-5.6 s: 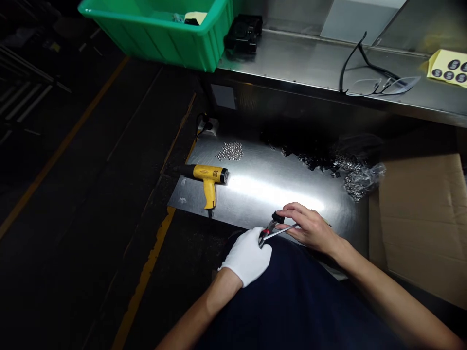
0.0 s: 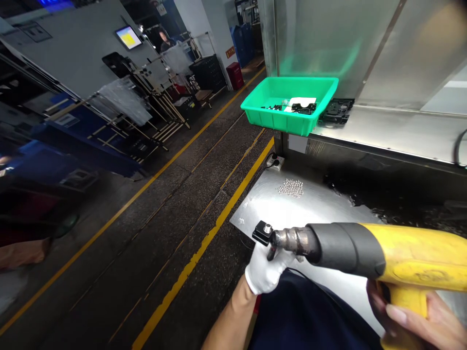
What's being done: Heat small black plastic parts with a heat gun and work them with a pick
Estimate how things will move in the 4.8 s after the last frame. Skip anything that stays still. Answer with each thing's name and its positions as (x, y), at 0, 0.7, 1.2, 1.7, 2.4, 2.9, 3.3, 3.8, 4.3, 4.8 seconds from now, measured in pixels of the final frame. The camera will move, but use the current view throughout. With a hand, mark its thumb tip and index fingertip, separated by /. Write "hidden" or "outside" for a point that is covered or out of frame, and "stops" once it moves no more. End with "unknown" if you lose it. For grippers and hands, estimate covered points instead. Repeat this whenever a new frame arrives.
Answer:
red-handled pliers: (272, 250) (276, 252) (277, 251) (277, 252) (278, 251) (263, 240) (254, 227) stops
left hand: (305, 256)/(306, 248) (303, 249)/(313, 260) (303, 247)/(312, 260) (305, 250)/(308, 262) (304, 251)/(304, 244) (274, 227)/(279, 229) (266, 221)/(259, 219) (265, 219)/(257, 219) (260, 217)/(256, 217) (259, 217)/(255, 217)

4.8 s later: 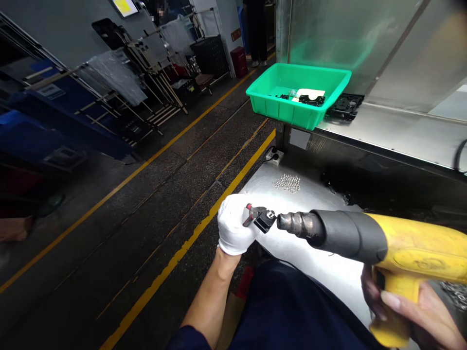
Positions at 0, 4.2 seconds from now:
right hand: (382, 286)/(373, 289) (393, 289)/(388, 298)

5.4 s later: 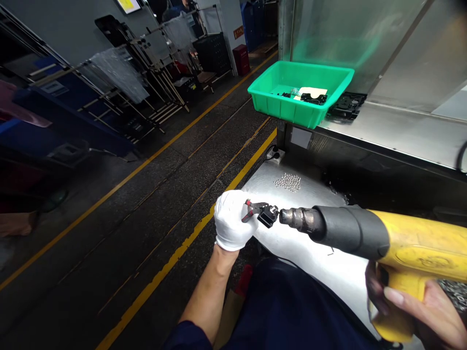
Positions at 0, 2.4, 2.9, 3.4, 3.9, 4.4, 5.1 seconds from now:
yellow heat gun: (400, 242) (376, 225) (385, 223) (402, 226) (463, 256) (453, 255) (450, 255)
red-handled pliers: (250, 209) (312, 215) (316, 219) (309, 228) (274, 213) (273, 211) (272, 209)
small black plastic part: (268, 216) (303, 193) (312, 198) (318, 212) (289, 201) stops
left hand: (252, 204)/(253, 202) (337, 218)/(331, 229) (337, 220)/(346, 243) (333, 225)/(332, 239) (281, 211)/(284, 213) (273, 211)/(279, 214) (271, 211)/(274, 216)
right hand: (383, 284)/(375, 281) (338, 258)/(343, 253) (361, 252)/(354, 252) (366, 254)/(369, 251) (431, 305)/(417, 299) (424, 305)/(408, 294) (423, 301)/(412, 296)

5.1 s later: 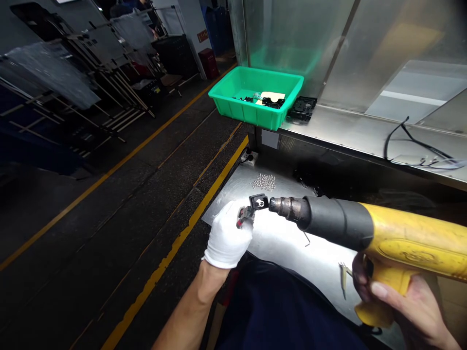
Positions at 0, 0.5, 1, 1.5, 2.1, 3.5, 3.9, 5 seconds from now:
right hand: (372, 278)/(366, 275) (374, 282)/(368, 277) (373, 285)/(366, 279) (373, 282)/(367, 278) (373, 280)/(363, 272) (371, 281)/(361, 267) (372, 281)/(360, 264) (371, 281)/(359, 263)

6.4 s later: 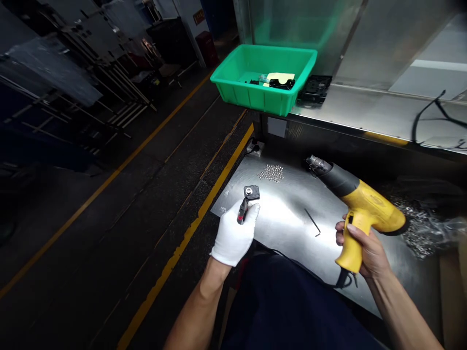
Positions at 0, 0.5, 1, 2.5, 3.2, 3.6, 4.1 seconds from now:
yellow heat gun: (363, 201) (289, 206) (254, 195) (265, 192) stops
red-handled pliers: (242, 210) (208, 224) (193, 238) (298, 248) (294, 246) (295, 245) (295, 240)
small black plastic part: (252, 193) (213, 207) (199, 222) (314, 237) (312, 239) (312, 238) (311, 234)
thin L-shaped metal pick: (313, 223) (313, 223) (313, 223) (361, 233) (348, 247) (346, 246) (339, 239)
left hand: (258, 207)/(257, 213) (221, 218)/(220, 225) (204, 229)/(205, 236) (303, 248)/(296, 259) (288, 248)/(287, 250) (291, 246)/(289, 249) (288, 242)/(288, 246)
right hand: (349, 226)/(347, 218) (282, 216)/(281, 216) (242, 205)/(245, 205) (373, 238)/(368, 235) (365, 255)/(355, 255) (360, 257)/(344, 251) (350, 246)/(336, 244)

